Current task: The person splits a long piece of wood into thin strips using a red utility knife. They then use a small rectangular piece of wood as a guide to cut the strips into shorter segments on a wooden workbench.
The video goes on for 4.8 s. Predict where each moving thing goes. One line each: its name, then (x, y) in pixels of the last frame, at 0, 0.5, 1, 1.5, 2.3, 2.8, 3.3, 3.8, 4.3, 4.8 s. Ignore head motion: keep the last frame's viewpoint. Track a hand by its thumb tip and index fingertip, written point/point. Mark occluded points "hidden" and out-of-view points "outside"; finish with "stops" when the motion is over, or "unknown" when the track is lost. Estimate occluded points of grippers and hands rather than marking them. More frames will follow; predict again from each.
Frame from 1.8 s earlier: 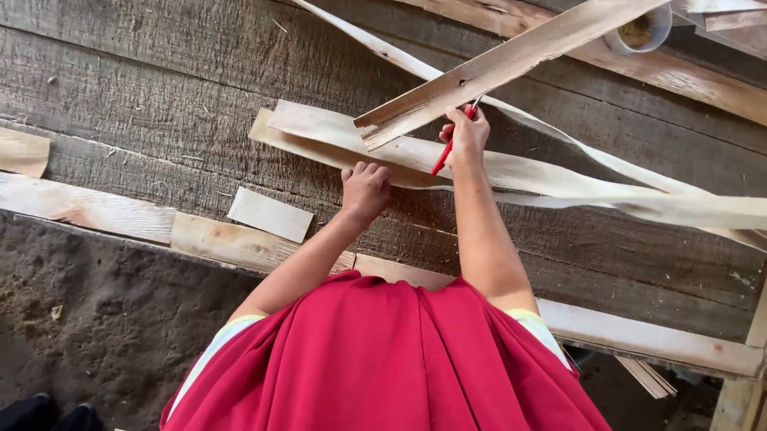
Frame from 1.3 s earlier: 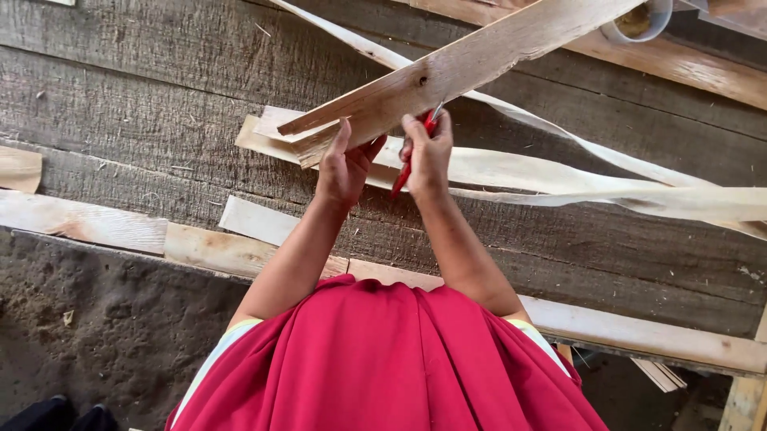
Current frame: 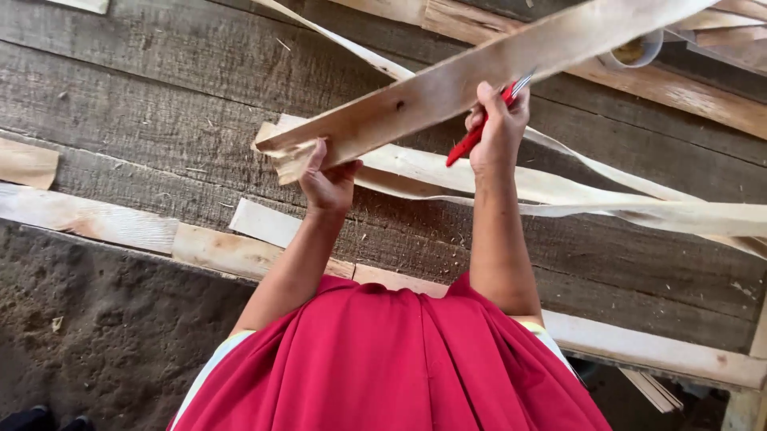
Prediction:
red utility knife: (482, 125) (476, 131) (502, 124) (457, 143) (426, 218) (498, 219) (516, 188) (484, 172) (452, 181) (366, 214)
long knotted wood strip with split end: (563, 40) (527, 49) (548, 49) (467, 77) (448, 149) (502, 83) stops
long pale wood strip: (525, 210) (525, 210) (525, 210) (525, 210) (525, 210) (543, 210) (549, 191) (548, 213) (517, 172) (461, 204)
long curled pale wood strip: (530, 186) (530, 186) (530, 186) (530, 186) (530, 186) (530, 186) (530, 186) (530, 186) (538, 218) (506, 210)
left hand: (322, 142)/(325, 138) (366, 160)/(383, 140) (370, 150)/(388, 132) (321, 130)/(341, 123) (294, 149)/(312, 143) (406, 162)/(409, 167) (410, 196)/(409, 181) (438, 218)/(441, 191) (446, 226)/(443, 217) (321, 171)/(329, 164)
right hand: (481, 88)/(497, 95) (466, 93)/(485, 103) (497, 88)/(518, 90) (453, 104)/(465, 103) (423, 178)/(424, 183) (508, 177)/(509, 182) (511, 190)/(515, 185) (468, 181)/(471, 152) (439, 182)/(435, 141) (357, 218)/(364, 207)

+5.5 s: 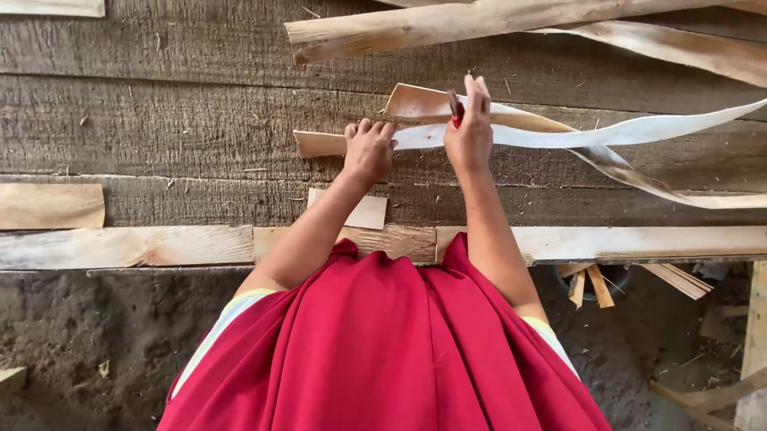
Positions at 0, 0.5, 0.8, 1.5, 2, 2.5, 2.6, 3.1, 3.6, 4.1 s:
red utility knife: (457, 114) (499, 89) (397, 163) (367, 198) (371, 203) (457, 171) (451, 168) (445, 169) (451, 174) (440, 165)
long pale wood strip: (539, 139) (551, 127) (542, 125) (539, 128) (551, 123) (552, 125) (547, 131) (544, 122) stops
long curled pale wood strip: (569, 136) (578, 51) (576, 60) stops
small rectangular wood guide: (354, 210) (354, 210) (354, 210) (353, 212) (357, 213) (421, 152) (422, 142) (411, 146) stops
left hand: (395, 141)/(393, 132) (389, 136)/(400, 132) (334, 139)/(354, 116) (332, 148)/(345, 129) (353, 148)/(356, 127) (344, 147)/(345, 146) (343, 151)/(340, 130) (410, 172)/(403, 134) stops
right hand: (459, 118)/(470, 77) (474, 75)/(451, 7) (392, 164)/(393, 158) (370, 216)/(371, 195) (368, 221)/(372, 195) (434, 174)/(435, 159) (435, 164)/(440, 148) (431, 164)/(439, 155) (451, 148)/(448, 147) (434, 147)/(434, 149)

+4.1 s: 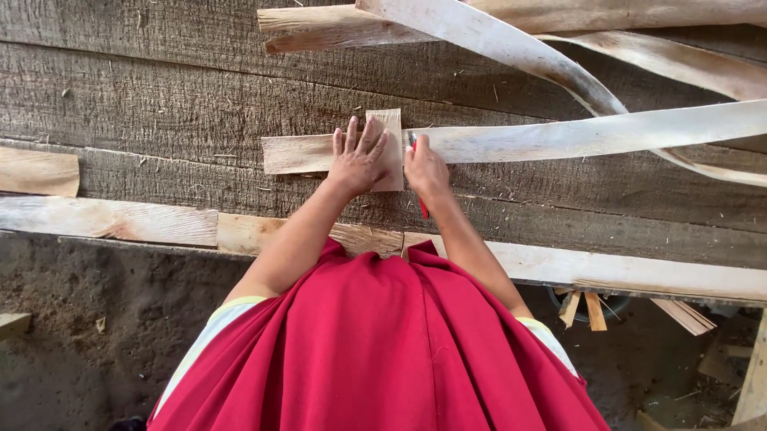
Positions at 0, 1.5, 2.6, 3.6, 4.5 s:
red utility knife: (416, 171) (405, 201) (402, 189) (403, 168) (404, 191)
right hand: (411, 152)/(412, 154) (407, 180)/(410, 182) (396, 168)/(403, 168) (396, 149)/(404, 150) (403, 184)/(408, 187)

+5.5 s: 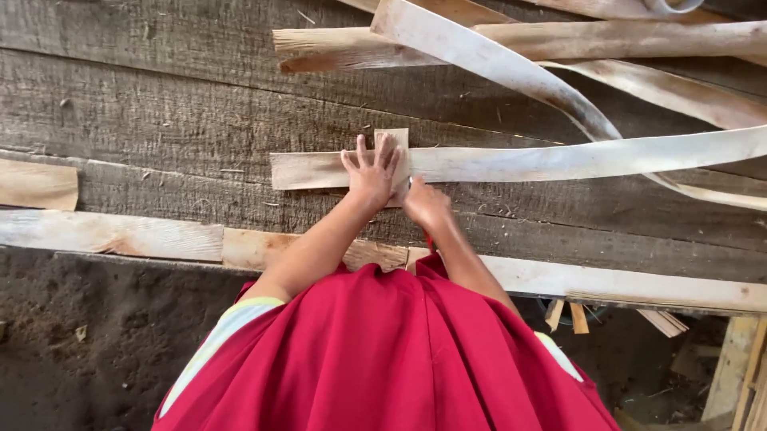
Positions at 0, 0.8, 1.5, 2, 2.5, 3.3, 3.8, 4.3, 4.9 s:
red utility knife: (423, 225) (490, 239) (490, 239) (490, 239) (490, 239) (490, 239) (490, 239) (490, 239) (461, 204)
long pale wood strip: (527, 164) (541, 158) (559, 171) (541, 180) (534, 187) (534, 167) (537, 172) (539, 166) (537, 148)
small rectangular wood guide: (392, 166) (387, 157) (436, 106) stops
left hand: (393, 195)/(397, 152) (364, 172)/(373, 131) (415, 170)/(405, 171) (404, 170)/(385, 167) (394, 165)/(388, 167) (398, 165)/(396, 158) (407, 165)/(402, 167) (407, 165)/(401, 165) (387, 177)/(386, 155)
right hand: (405, 192)/(406, 191) (389, 194)/(402, 191) (464, 141)/(471, 161) (418, 179)/(442, 167) (410, 170)/(428, 165) (413, 168)/(421, 161) (410, 162)/(423, 168) (423, 160)/(423, 167) (455, 213)/(459, 202)

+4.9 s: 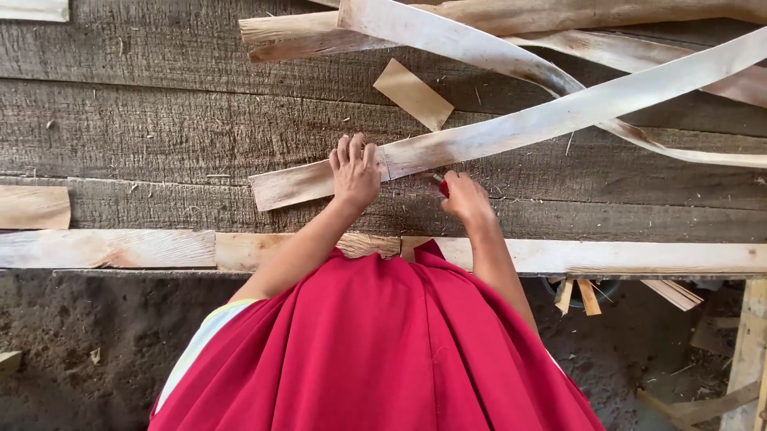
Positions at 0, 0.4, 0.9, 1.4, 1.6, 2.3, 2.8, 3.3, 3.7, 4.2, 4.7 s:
red utility knife: (443, 188) (398, 180) (397, 190) (402, 210) (408, 200) (382, 206) stops
long pale wood strip: (521, 128) (517, 132) (510, 134) (517, 137) (550, 130) stops
short wood strip segment: hidden hidden hidden hidden (318, 181) (353, 136) (343, 151) (342, 154) (343, 158) (338, 158) (334, 159)
left hand: (374, 171)/(371, 149) (378, 182)/(371, 144) (378, 185)/(376, 146) (380, 180)/(375, 147) (379, 180)/(377, 146) (322, 124)/(257, 112) (308, 152)/(299, 144) (301, 150)/(300, 127) (313, 158)/(307, 139) (309, 155)/(305, 131) (253, 132)/(291, 120)
right hand: (444, 201)/(448, 190) (391, 168)/(396, 165) (384, 166)/(390, 165) (389, 182)/(394, 180) (399, 181)/(404, 181) (423, 155)/(427, 142) (342, 127)/(342, 115) (325, 128)/(321, 111) (318, 126)/(314, 106) (308, 120)/(299, 106) (310, 122)/(300, 108)

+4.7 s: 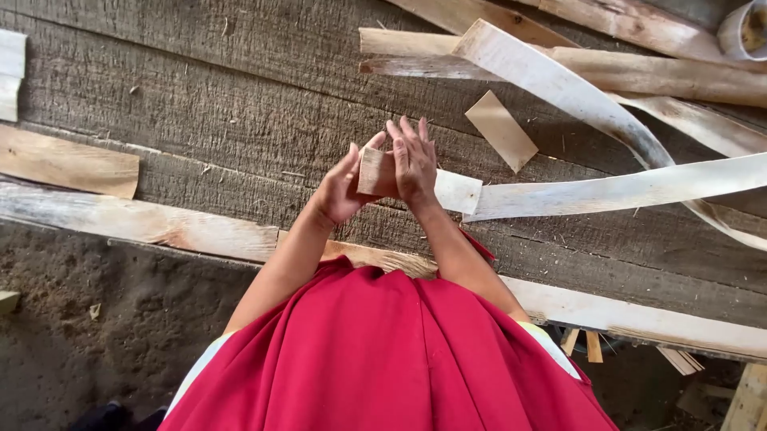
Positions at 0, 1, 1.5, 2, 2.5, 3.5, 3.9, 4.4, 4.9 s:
short wood strip segment: (417, 182) (417, 185) (409, 166) (400, 160) (398, 161) (406, 166) (405, 164) (403, 164) (405, 171)
left hand: (353, 145)/(383, 136) (378, 140)/(383, 120) (350, 129)/(365, 137) (356, 152)/(354, 132) (355, 158)/(350, 135) (353, 151)/(357, 130) (363, 157)/(359, 140) (355, 158)/(356, 146) (360, 169)/(357, 159)
right hand: (398, 140)/(388, 122) (382, 138)/(377, 114) (419, 174)/(420, 161) (434, 147)/(427, 137) (411, 128)/(419, 107) (356, 120)/(358, 112) (358, 121)/(357, 116) (425, 116)/(436, 101) (427, 124)/(435, 106)

